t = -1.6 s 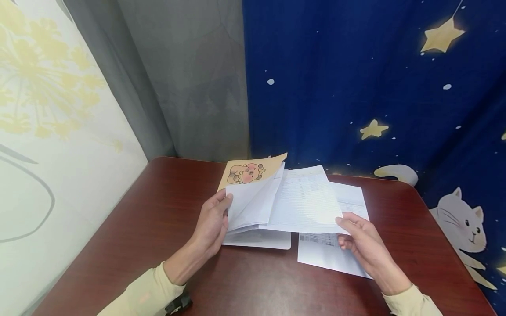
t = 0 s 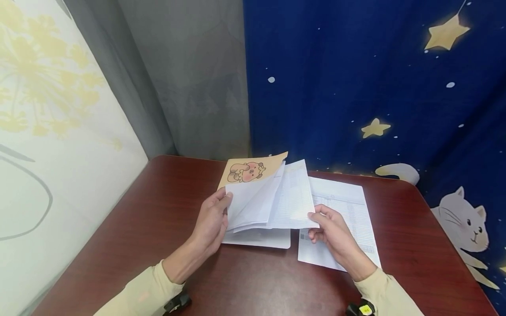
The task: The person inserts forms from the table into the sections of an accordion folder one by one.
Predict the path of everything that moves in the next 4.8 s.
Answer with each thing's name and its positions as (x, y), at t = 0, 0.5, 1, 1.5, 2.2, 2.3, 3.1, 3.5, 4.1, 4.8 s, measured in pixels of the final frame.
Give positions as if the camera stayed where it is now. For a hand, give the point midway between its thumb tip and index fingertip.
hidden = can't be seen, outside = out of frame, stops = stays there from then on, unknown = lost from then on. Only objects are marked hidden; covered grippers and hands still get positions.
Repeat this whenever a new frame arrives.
form with green and yellow stripe: (286, 198) (285, 199) (282, 201) (279, 203) (275, 204) (275, 204) (274, 205) hidden hidden hidden
right hand: (303, 217) (295, 217) (286, 217) (278, 219) (268, 223) (267, 224) (263, 225) (264, 226) (285, 254) (327, 268)

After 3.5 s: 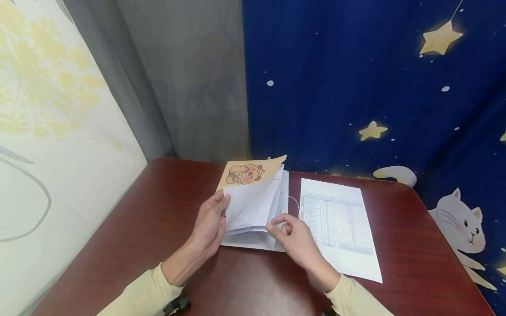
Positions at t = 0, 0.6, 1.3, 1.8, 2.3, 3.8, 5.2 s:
right hand: (263, 227) (285, 255) (326, 269) (365, 256) (367, 270) (368, 272) (377, 257)

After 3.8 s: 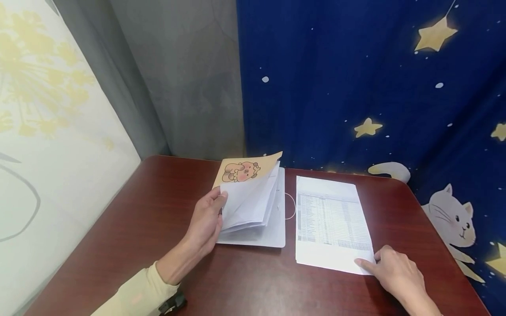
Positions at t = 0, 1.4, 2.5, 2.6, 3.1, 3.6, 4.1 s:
form with gray printed table: (331, 219) (332, 223) (337, 218) (337, 214) (333, 203) (322, 199) (311, 191)
right hand: (363, 267) (372, 252) (375, 250) (374, 248) (370, 241) (358, 234) (341, 223)

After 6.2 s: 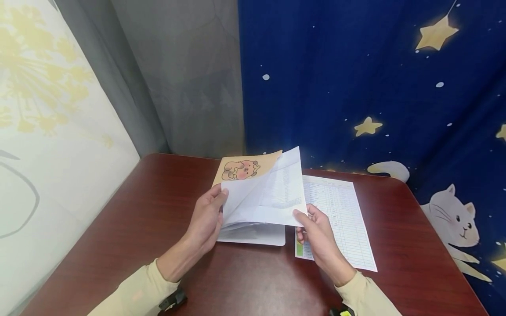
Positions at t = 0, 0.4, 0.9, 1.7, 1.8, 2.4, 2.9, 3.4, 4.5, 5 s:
form with gray printed table: (271, 193) (268, 196) (263, 197) (261, 196) (261, 196) (261, 196) (260, 197) (259, 198) hidden hidden
right hand: (290, 213) (282, 210) (270, 208) (261, 204) (263, 203) (269, 198) (267, 199) (261, 201) (293, 219) (327, 237)

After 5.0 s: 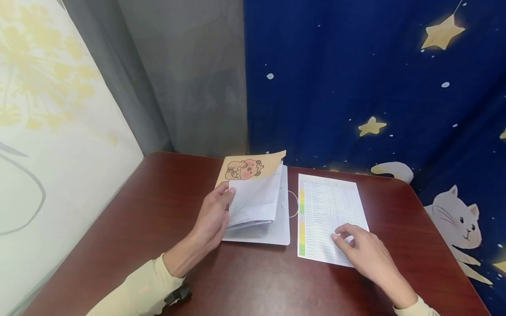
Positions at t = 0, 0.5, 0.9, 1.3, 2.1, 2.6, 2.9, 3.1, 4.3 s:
form with green and yellow stripe: (334, 218) (334, 218) (334, 218) (334, 218) (336, 217) (335, 219) (334, 221) (332, 219) (329, 198)
right hand: (330, 237) (355, 244) (365, 252) (365, 256) (363, 261) (361, 255) (362, 250) (358, 248) (352, 232)

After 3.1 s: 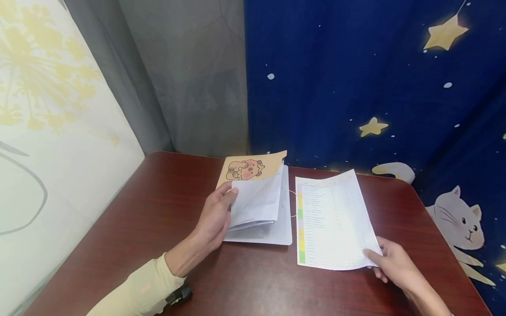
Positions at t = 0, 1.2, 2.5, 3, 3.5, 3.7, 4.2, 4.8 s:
form with green and yellow stripe: (334, 220) (332, 200) (301, 191) (294, 189) (285, 190) (280, 191) (274, 192) (265, 194)
right hand: (360, 249) (355, 233) (320, 220) (314, 214) (303, 211) (297, 211) (288, 209) (274, 204)

